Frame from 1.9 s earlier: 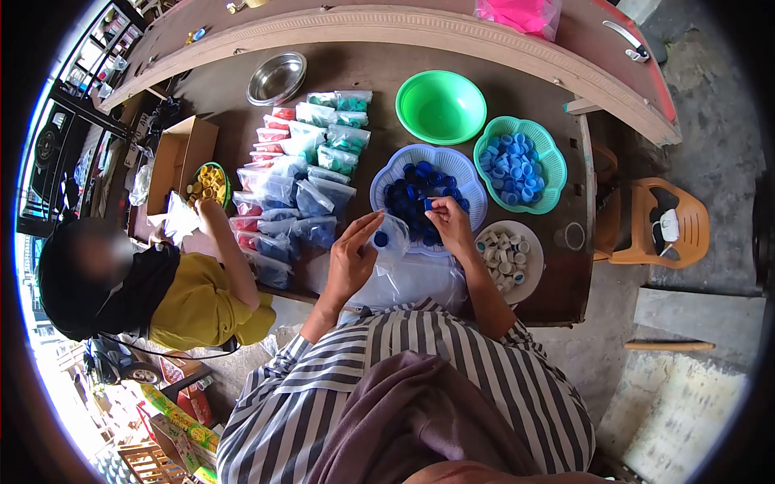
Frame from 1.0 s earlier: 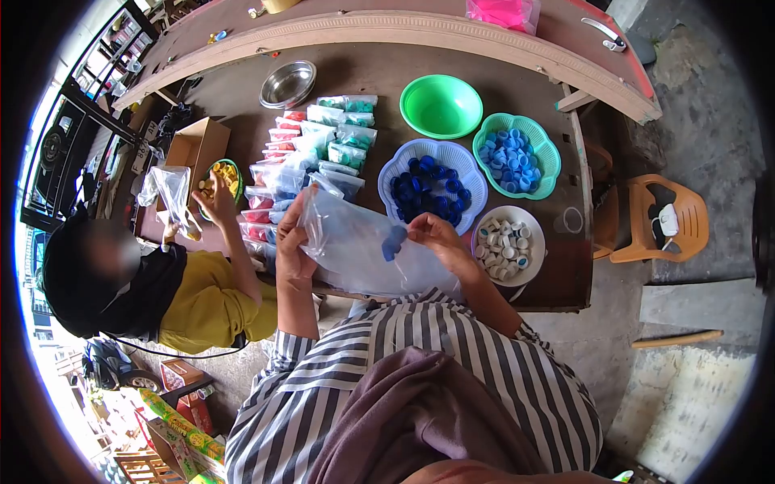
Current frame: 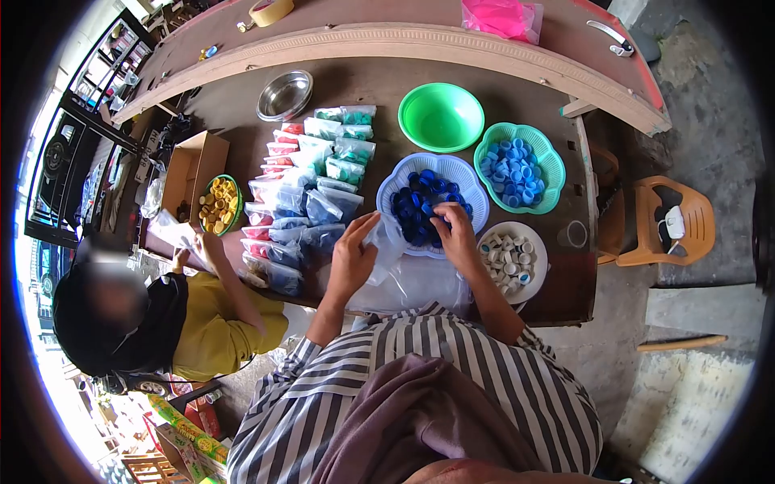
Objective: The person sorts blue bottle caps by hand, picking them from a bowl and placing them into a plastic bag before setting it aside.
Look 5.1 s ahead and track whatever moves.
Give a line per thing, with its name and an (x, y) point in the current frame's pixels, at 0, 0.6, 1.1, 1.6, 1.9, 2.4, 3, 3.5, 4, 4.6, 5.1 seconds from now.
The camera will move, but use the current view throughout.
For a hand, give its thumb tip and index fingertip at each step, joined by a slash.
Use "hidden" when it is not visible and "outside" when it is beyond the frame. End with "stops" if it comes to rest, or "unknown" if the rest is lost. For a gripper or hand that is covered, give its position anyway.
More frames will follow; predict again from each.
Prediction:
clear plastic bag: (383, 248) (396, 241) (402, 245) (394, 246) (383, 250) (381, 249) (394, 244) (385, 242) (360, 226) (290, 237) (313, 246)
dark blue bottle cap: hidden hidden hidden hidden hidden hidden hidden hidden (441, 200) (379, 244) (397, 232)
left hand: (368, 247)/(378, 214) (378, 245)/(389, 214) (383, 251)/(393, 221) (376, 251)/(386, 220) (366, 251)/(375, 220) (364, 252)/(371, 220) (377, 249)/(386, 218) (370, 249)/(378, 217) (336, 230)/(349, 192) (219, 228)/(224, 186) (235, 244)/(239, 208)
right hand: (429, 224)/(433, 216) (433, 236)/(438, 230) (440, 233)/(453, 227) (417, 219)/(426, 208) (437, 237)/(438, 236) (416, 217)/(425, 212) (419, 215)/(432, 198) (423, 206)/(430, 196) (433, 202)/(437, 191) (388, 214)/(362, 236) (389, 248)/(387, 236)

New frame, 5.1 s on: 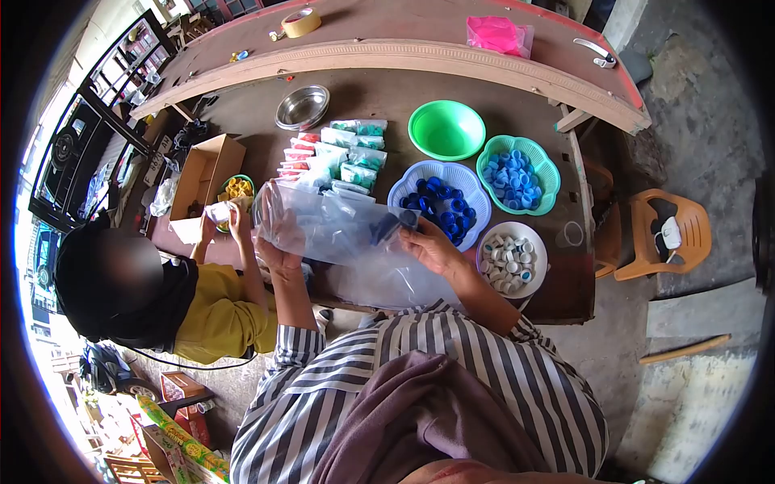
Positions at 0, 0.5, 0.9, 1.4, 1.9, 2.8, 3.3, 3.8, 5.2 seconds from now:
clear plastic bag: (333, 226) (360, 218) (363, 212) (382, 211) (394, 203) (397, 207) (392, 219) (389, 229) (406, 213)
dark blue bottle cap: (409, 219) (449, 229) (456, 200) hidden hidden hidden hidden hidden hidden
left hand: (259, 218)/(266, 186) (285, 209)/(291, 174) (351, 217)/(367, 188) (366, 217)/(383, 186) (380, 208)/(395, 179) (383, 212)/(396, 185) (377, 225)/(389, 195) (375, 234)/(385, 204) (389, 221)/(402, 189)
right hand: (402, 233)/(400, 223) (430, 236)/(430, 217) (452, 203)/(452, 183) (447, 161)/(446, 157) (430, 196)/(435, 191) (423, 187)/(425, 185) (414, 193)/(413, 190) (418, 193)/(422, 186) (419, 201)/(419, 190)

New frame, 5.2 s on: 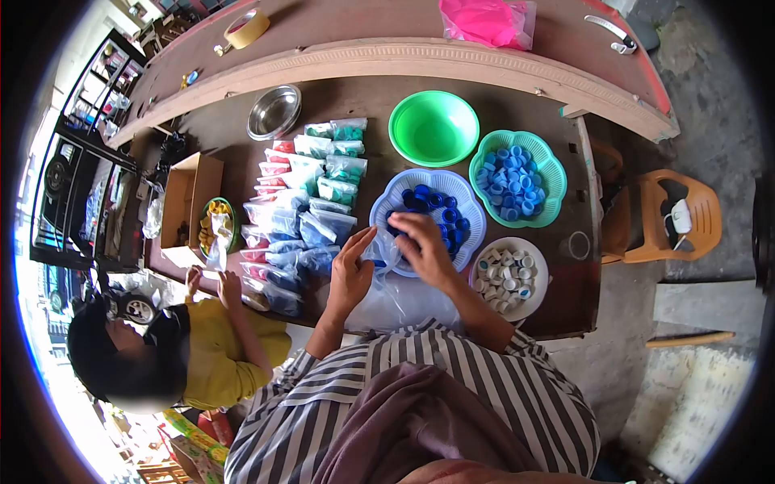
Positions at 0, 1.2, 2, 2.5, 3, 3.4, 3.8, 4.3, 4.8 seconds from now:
clear plastic bag: (383, 254) (367, 258) (370, 277) (380, 269) (388, 256) (389, 254) (386, 253) (374, 273) (378, 275)
dark blue bottle cap: hidden hidden hidden hidden hidden (446, 219) (435, 207) hidden hidden
left hand: (365, 263)/(376, 227) (350, 268)/(357, 231) (353, 284)/(360, 251) (367, 277)/(376, 243) (375, 266)/(386, 232) (372, 264)/(383, 229) (371, 263)/(382, 229) (358, 278)/(368, 244) (364, 272)/(374, 240)
right hand: (396, 239)/(395, 227) (403, 219)/(402, 219) (446, 216)/(446, 210) (440, 230)/(449, 221) (401, 252)/(400, 235) (454, 225)/(455, 220) (432, 218)/(441, 198) (435, 236)/(437, 228) (413, 237)/(414, 234)

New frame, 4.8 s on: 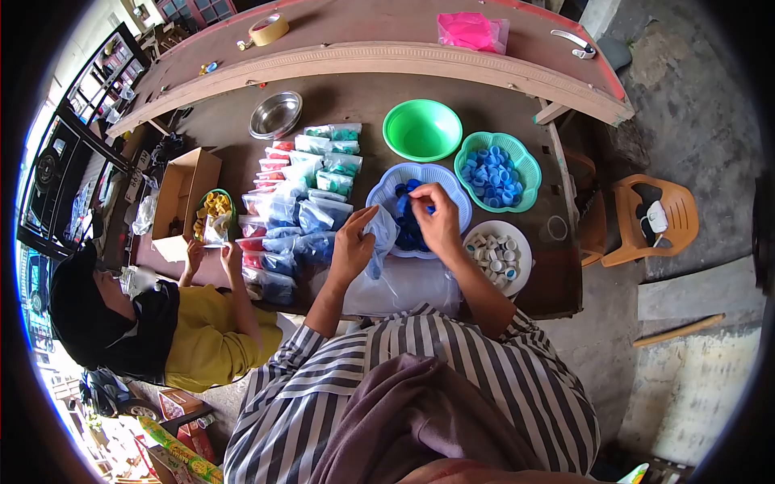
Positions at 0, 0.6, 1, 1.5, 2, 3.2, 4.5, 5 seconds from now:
clear plastic bag: (379, 240) (379, 231) (384, 219) (384, 213) (386, 217) (363, 246) (383, 213) (416, 214)
left hand: (367, 237)/(377, 206) (365, 234)/(374, 201) (372, 224)/(382, 193) (369, 219)/(378, 186) (371, 223)/(381, 190) (347, 251)/(351, 216) (378, 253)/(348, 184) (401, 271)/(401, 251)
right hand: (412, 200)/(414, 196) (414, 225)/(415, 224) (416, 196)/(421, 189) (403, 213)/(403, 213) (406, 194)/(410, 187) (399, 199)/(403, 193) (394, 213)/(397, 206) (478, 151)/(472, 144)

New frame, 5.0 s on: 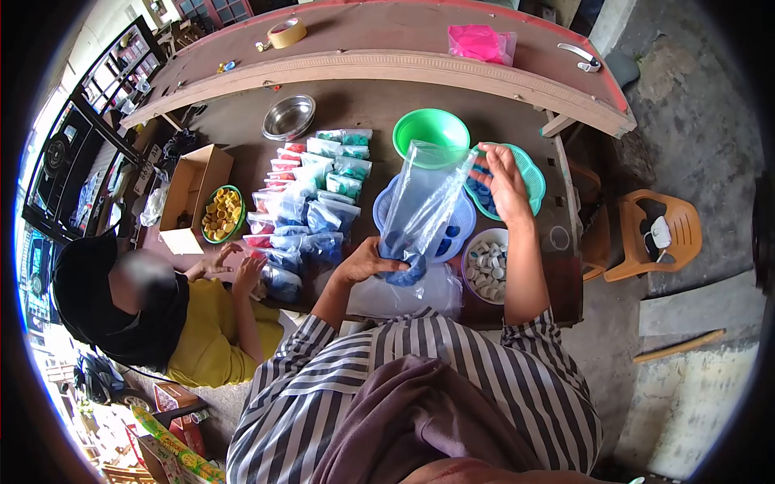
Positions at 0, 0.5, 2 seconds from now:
clear plastic bag: (421, 215) (423, 205) (427, 246)
left hand: (404, 271)/(406, 252) (410, 222)/(410, 194) (412, 280)/(410, 273)
right hand: (482, 157)/(477, 151) (435, 207)/(430, 200) (415, 279)/(425, 270)

